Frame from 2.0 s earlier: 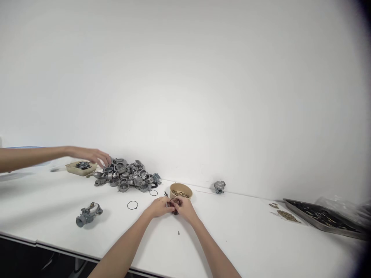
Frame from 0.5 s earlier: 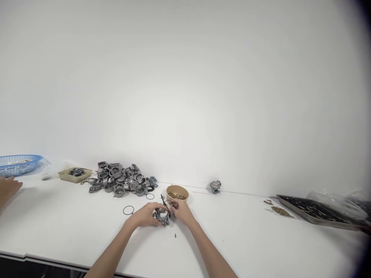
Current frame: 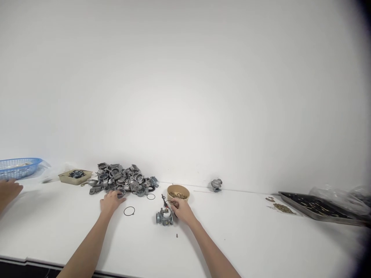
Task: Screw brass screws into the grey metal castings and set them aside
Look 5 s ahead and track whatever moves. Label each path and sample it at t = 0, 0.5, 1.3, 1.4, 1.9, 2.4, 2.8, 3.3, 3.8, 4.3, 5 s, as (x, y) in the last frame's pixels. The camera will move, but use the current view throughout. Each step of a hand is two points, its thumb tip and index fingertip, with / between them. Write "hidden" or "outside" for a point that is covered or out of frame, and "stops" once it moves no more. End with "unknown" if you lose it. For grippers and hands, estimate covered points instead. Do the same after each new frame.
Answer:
grey metal cap casting: hidden (154, 182) (166, 204) (166, 205) (166, 208) stops
brass screw: hidden hidden hidden hidden hidden hidden hidden (164, 186) (157, 192) (158, 195) (160, 203)
left hand: (125, 195)/(122, 191) (156, 189)/(156, 191) (161, 223)/(162, 213) (161, 222)/(163, 212) (160, 220)/(164, 213) (153, 216)/(164, 211) (151, 213)/(161, 213) (156, 194)/(159, 189) (156, 191)/(158, 190) (158, 195)/(158, 193) (159, 204)/(162, 203)
right hand: (172, 204)/(170, 200) (174, 196)/(171, 189) (164, 211)/(163, 197) (163, 213)/(162, 198) (163, 208)/(162, 198) (172, 194)/(171, 194) (178, 196)/(177, 194) (166, 187)/(165, 188) (163, 191)/(162, 190) (168, 190)/(169, 188) unknown

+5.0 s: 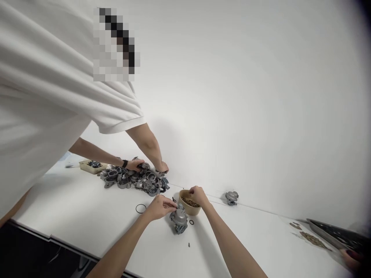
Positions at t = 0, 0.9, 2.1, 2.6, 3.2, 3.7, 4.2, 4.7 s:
left hand: (176, 209)/(178, 207) (175, 214)/(177, 214) (176, 215)/(177, 214) (175, 215)/(177, 214) (176, 213)/(176, 214) (176, 222)/(176, 213) (177, 214)/(177, 214) (176, 225)/(176, 214)

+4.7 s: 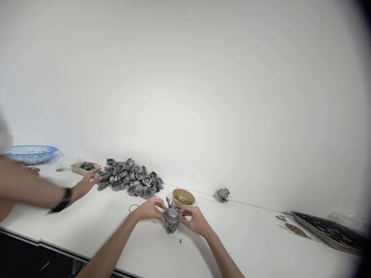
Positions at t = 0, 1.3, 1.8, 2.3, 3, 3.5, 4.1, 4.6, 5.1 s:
grey metal carburetor body casting: (172, 221) (172, 221) (172, 219) (173, 221) (180, 224) (171, 220) (166, 220) (162, 223) (162, 222)
grey metal cap casting: (172, 215) (172, 214) (172, 213) (172, 214) (182, 219) (173, 216) (165, 214) stops
red-handled screwdriver: hidden hidden hidden hidden hidden hidden (175, 215) (190, 196) (182, 197)
left hand: (165, 222)/(166, 212) (166, 217)/(171, 208) (172, 222)/(175, 205) (161, 215)/(165, 209) (174, 225)/(179, 207) (172, 227)/(176, 211) (160, 227)/(168, 209) (157, 218)/(167, 212) (163, 223)/(168, 212)
right hand: (178, 219)/(179, 217) (187, 211)/(185, 215) (186, 215)/(181, 216) (183, 216)/(179, 216) (184, 222)/(178, 215) (182, 219)/(175, 218) (172, 219)/(170, 215) (195, 187)/(194, 183) (189, 189)/(189, 182)

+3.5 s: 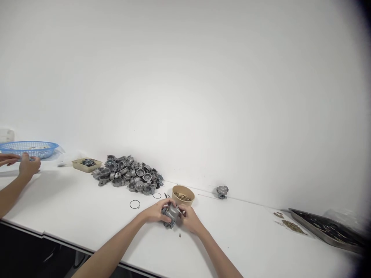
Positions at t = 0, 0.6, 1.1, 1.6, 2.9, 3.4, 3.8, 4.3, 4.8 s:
grey metal carburetor body casting: (171, 216) (166, 216) (162, 219) stops
grey metal cap casting: (173, 212) (165, 210) (163, 213) (163, 211) stops
red-handled screwdriver: hidden (175, 211) (190, 193) (182, 194) (171, 191) stops
left hand: (171, 222)/(176, 207) (160, 223)/(168, 206) (157, 214)/(167, 208) (163, 218)/(168, 208) (160, 217)/(166, 208) (160, 217)/(165, 208) (160, 217)/(166, 206) stops
right hand: (182, 215)/(174, 214) (172, 215)/(170, 211) (195, 185)/(194, 180) (189, 186)/(189, 180) (174, 189)/(171, 179) stops

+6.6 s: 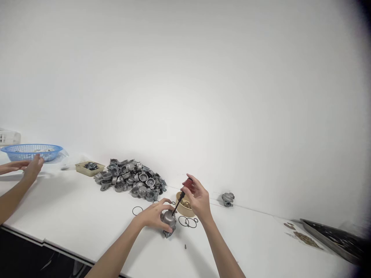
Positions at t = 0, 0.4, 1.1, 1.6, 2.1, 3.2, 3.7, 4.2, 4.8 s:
red-handled screwdriver: (184, 192) (174, 195) stops
right hand: (185, 187)/(187, 175) (176, 190)/(177, 178) (175, 190)/(174, 178) (174, 190)/(172, 176) (173, 189)/(170, 178) (178, 187)/(174, 179) (175, 189)/(171, 181) (175, 189)/(173, 179) (173, 193)/(171, 180)

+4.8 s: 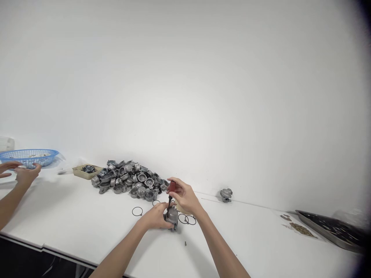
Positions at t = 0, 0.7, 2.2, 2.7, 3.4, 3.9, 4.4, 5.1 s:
grey metal carburetor body casting: (172, 219) (171, 219) hidden (171, 212) (177, 214) (236, 210) (228, 200) (231, 202)
grey metal cap casting: (173, 214) (172, 213) hidden (172, 209) (178, 212) (235, 208) (227, 198) (232, 198)
red-handled screwdriver: (171, 193) (172, 194) (185, 209) (140, 241) (140, 241) (140, 241) (140, 241) (143, 235)
right hand: (171, 192)/(168, 180) (171, 191)/(169, 181) (181, 208)/(183, 209) (175, 226)/(176, 199) (178, 223)/(172, 206) (233, 211)/(235, 201) (227, 203)/(230, 195) (206, 199)/(206, 199)

